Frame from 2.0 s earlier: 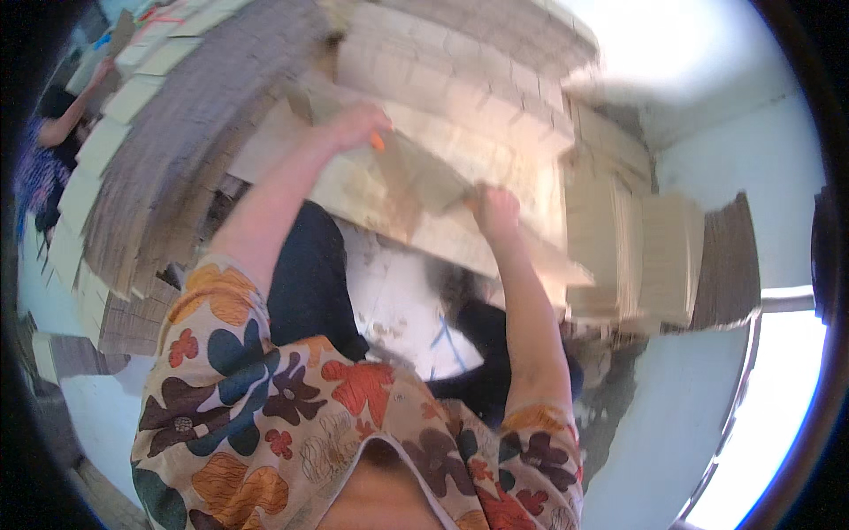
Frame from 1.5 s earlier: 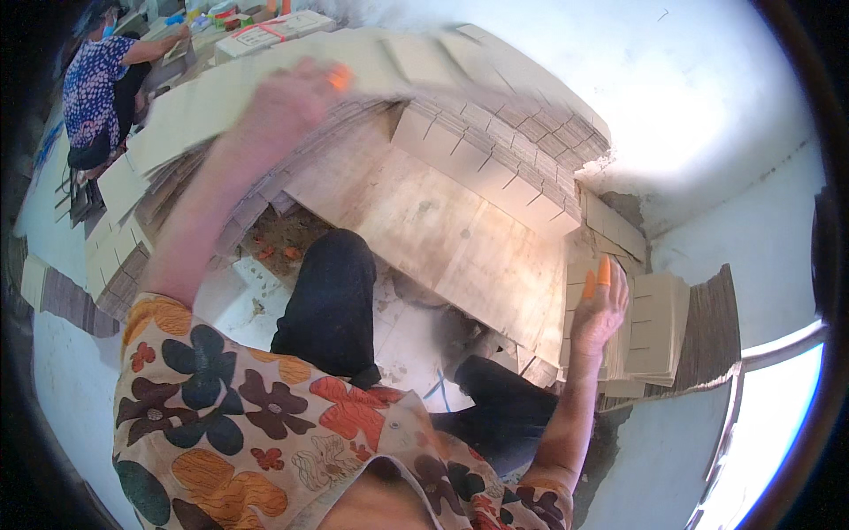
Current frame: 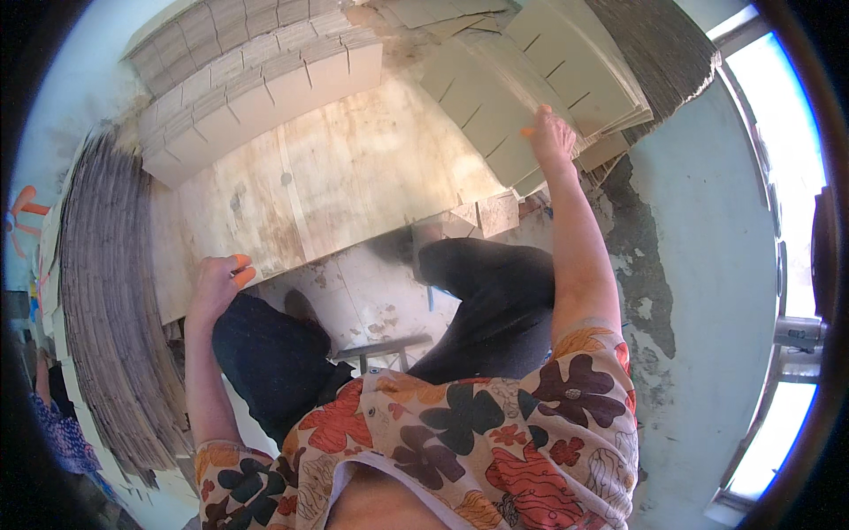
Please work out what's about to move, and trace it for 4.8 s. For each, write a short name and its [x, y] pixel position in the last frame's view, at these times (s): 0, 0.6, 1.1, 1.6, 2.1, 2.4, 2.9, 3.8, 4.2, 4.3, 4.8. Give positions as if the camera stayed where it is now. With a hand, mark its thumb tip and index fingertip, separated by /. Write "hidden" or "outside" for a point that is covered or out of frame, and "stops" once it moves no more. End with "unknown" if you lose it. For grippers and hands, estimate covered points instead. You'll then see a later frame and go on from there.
short slotted cardboard sheet: [488, 109] [431, 17] [412, 39] [409, 41] [406, 45] [399, 45] [395, 51] [394, 52] [383, 59] stops
long slotted cardboard strip: hidden [256, 112] [261, 110] [258, 113] [261, 124] [265, 142] [279, 169] [329, 159] [332, 168] stops
long slotted cardboard strip: hidden hidden hidden hidden hidden hidden hidden [252, 111] [254, 112] [253, 113] [268, 125]
left hand: [250, 275]/[247, 264] [300, 100]/[288, 81] [311, 69]/[312, 63] [305, 70]/[307, 66] [317, 83]/[317, 81] [333, 100]/[334, 100] [346, 114]/[349, 116] [328, 80]/[317, 57] [309, 69]/[311, 65] [309, 73]/[313, 67] [336, 83]/[335, 81]
right hand: [528, 132]/[541, 120] [472, 72]/[490, 53] [445, 87]/[461, 56] [443, 90]/[460, 58] [439, 93]/[457, 59] [435, 95]/[449, 55] [430, 103]/[439, 62] [428, 126]/[427, 77] [426, 132]/[420, 75] stops

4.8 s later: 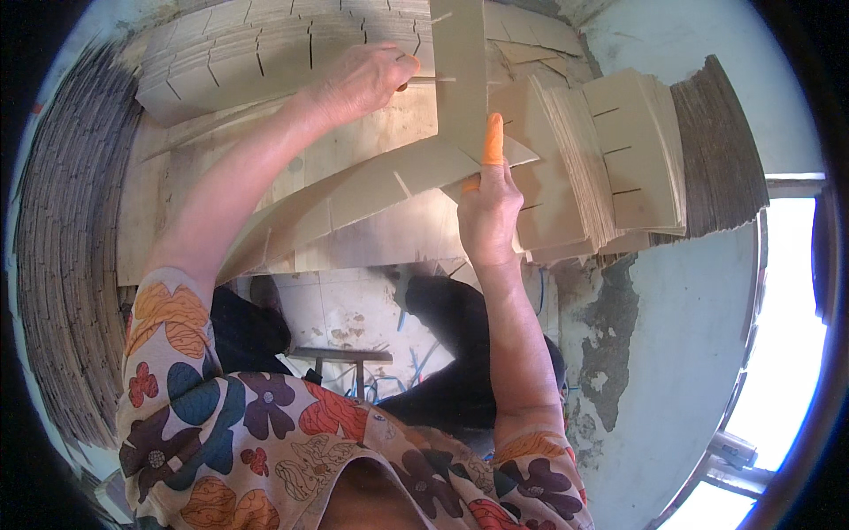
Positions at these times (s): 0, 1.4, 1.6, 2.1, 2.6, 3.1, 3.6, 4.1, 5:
short slotted cardboard sheet: [460, 79] [454, 88] [454, 88] [455, 95] [450, 99] [471, 119] [453, 184] stops
long slotted cardboard strip: [361, 191] [361, 192] [362, 194] [364, 195] [360, 199] [375, 225] [373, 278] stops
long slotted cardboard strip: [299, 99] [351, 132] [352, 133] [354, 136] [350, 137] [359, 153] [348, 214] stops
long slotted cardboard strip: [285, 64] [278, 76] [278, 75] [284, 72] [286, 74] [314, 91] [323, 161] stops
left hand: [396, 77]/[396, 75] [372, 49]/[374, 46] [373, 49]/[377, 44] [376, 43]/[379, 41] [384, 43]/[382, 40] [410, 64]/[400, 55] [360, 116]/[351, 105] [273, 236]/[267, 223] [296, 254]/[290, 238]
right hand: [474, 179]/[500, 116] [473, 190]/[488, 125] [472, 190]/[487, 126] [473, 192]/[485, 127] [462, 188]/[483, 128] [504, 209]/[505, 150] [529, 212]/[528, 199] [543, 204]/[560, 187] [553, 189]/[570, 182]

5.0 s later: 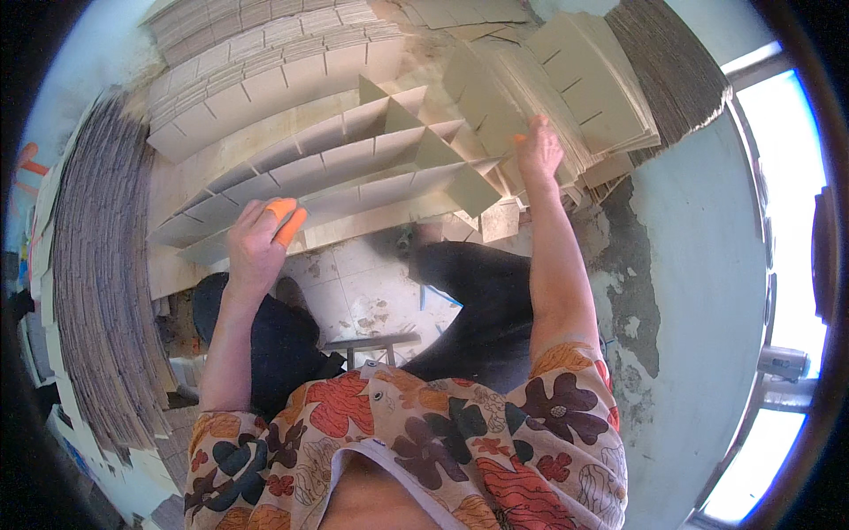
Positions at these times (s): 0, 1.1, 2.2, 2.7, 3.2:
long slotted cardboard strip: [352, 200] [303, 247] [301, 233] stops
long slotted cardboard strip: [305, 142] [305, 142] [270, 181] [260, 156] [258, 153]
short slotted cardboard sheet: [484, 106] [442, 99] [390, 122] [387, 123] [379, 153]
left hand: [299, 219]/[291, 204] [343, 204]/[329, 185] [318, 123]/[310, 116] [307, 121]/[303, 118] [305, 122]/[299, 120]
right hand: [522, 135]/[535, 125] [502, 122]/[507, 99] [444, 146]/[441, 112] [440, 152]/[435, 114] [413, 168]/[417, 159]

